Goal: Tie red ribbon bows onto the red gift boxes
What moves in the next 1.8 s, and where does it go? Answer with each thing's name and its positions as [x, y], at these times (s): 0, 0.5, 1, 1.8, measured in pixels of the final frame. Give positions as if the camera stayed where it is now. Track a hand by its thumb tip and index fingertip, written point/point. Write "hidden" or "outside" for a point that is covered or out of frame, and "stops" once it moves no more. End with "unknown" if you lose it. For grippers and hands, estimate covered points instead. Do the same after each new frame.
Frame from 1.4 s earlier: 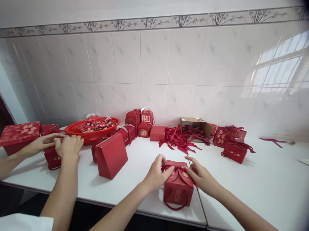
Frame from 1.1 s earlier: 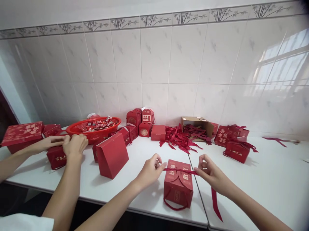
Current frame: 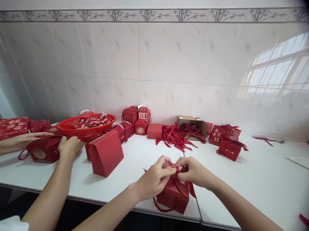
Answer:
red gift box with cord handle: [174, 191] [173, 190] [173, 188] [209, 165]
red satin bow ribbon: [178, 169] [173, 171] [174, 171] [214, 154]
left hand: [170, 173]/[180, 177] [160, 168]/[161, 170] [157, 166]/[156, 169] [153, 171]/[156, 159]
right hand: [181, 178]/[182, 179] [188, 172]/[193, 174] [192, 177]/[194, 168] [206, 166]/[217, 153]

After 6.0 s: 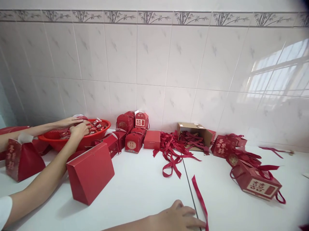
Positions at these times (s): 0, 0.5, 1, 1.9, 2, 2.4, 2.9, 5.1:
red square gift box with bow: hidden hidden [233, 138] [219, 127] [217, 127] [214, 128] [221, 177] hidden
red hexagonal gift box with gold emblem: hidden hidden [272, 167] [238, 145] [237, 145] [234, 146] [264, 214] hidden

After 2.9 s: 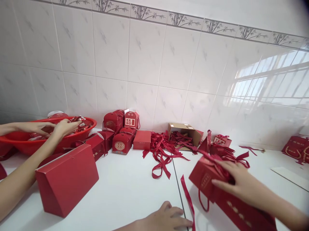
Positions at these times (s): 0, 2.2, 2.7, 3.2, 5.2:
plain red triangular gift box: [68, 180] [68, 180] [68, 180] [68, 180] [169, 191]
red square gift box with bow: [208, 176] hidden hidden [224, 163] [224, 163]
red hexagonal gift box with gold emblem: [244, 209] hidden hidden [251, 184] [263, 179]
red satin ribbon: [188, 200] [188, 200] [188, 200] [188, 200] [250, 185]
left hand: outside [86, 119]/[82, 129] [128, 161]/[124, 162] [165, 201]/[157, 181] [161, 186]/[159, 179]

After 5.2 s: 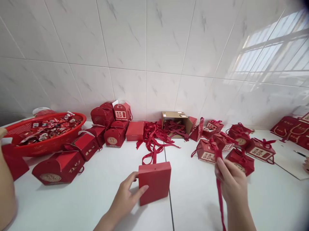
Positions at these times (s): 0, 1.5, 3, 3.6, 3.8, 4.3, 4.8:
plain red triangular gift box: [154, 183] hidden [158, 184] [166, 190] [165, 194] [164, 197] [167, 204]
red satin ribbon: [219, 186] [180, 171] stops
red bow strap: hidden hidden outside [167, 193] [165, 191] [163, 189] [167, 194]
right hand: [215, 159]/[212, 163] [181, 129]/[182, 129] [172, 225]/[170, 226] [174, 187]/[171, 188] [173, 184]/[170, 185] [173, 184]/[169, 183] [175, 191]/[180, 192]

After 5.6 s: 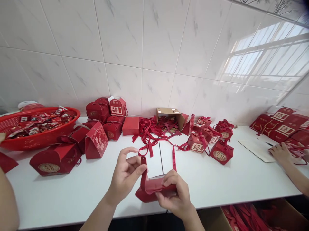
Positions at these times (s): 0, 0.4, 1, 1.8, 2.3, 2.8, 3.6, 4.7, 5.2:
plain red triangular gift box: [155, 189] [161, 184] [159, 186] [159, 185] [157, 188] [154, 193] [204, 117] stops
long red ribbon: hidden hidden hidden hidden hidden hidden hidden [144, 180] [134, 179]
red bow strap: [144, 175] [153, 181] [149, 177] [151, 188] [149, 187] [149, 180] [206, 109] stops
left hand: [143, 166]/[141, 158] [151, 180]/[159, 170] [153, 172]/[157, 172] [152, 187]/[156, 184] [149, 185]/[153, 183] [147, 178]/[145, 173] [147, 175]/[149, 161] [130, 188]/[124, 197] [104, 170]/[96, 181]
right hand: [160, 190]/[166, 187] [164, 182]/[170, 179] [159, 184]/[165, 180] [161, 183]/[168, 185] [159, 183]/[163, 183] [158, 180]/[162, 178] [202, 136]/[205, 133] [179, 158]/[179, 162] [199, 153]/[200, 157]

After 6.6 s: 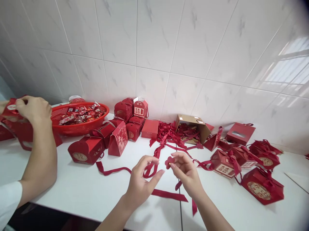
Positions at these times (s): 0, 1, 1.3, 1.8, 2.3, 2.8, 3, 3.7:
red floral triangular gift box: [118, 139] [118, 139] [118, 139] [126, 142] [166, 196] [165, 204] stops
red bow strap: [171, 163] [166, 202] [179, 202] [190, 219] [177, 198] [175, 203] [174, 203] [178, 204]
left hand: [158, 168]/[158, 164] [163, 197]/[169, 200] [134, 153]/[125, 141] [124, 144]/[116, 132] [158, 193]/[159, 184] [159, 194]/[161, 194] [159, 194]/[161, 195] [171, 225]/[166, 206]
right hand: [172, 164]/[172, 158] [167, 201]/[165, 206] [179, 202]/[179, 204] [188, 215]/[187, 217] [172, 195]/[171, 195] [174, 198]/[172, 201] [174, 199]/[172, 202] [178, 202]/[185, 201]

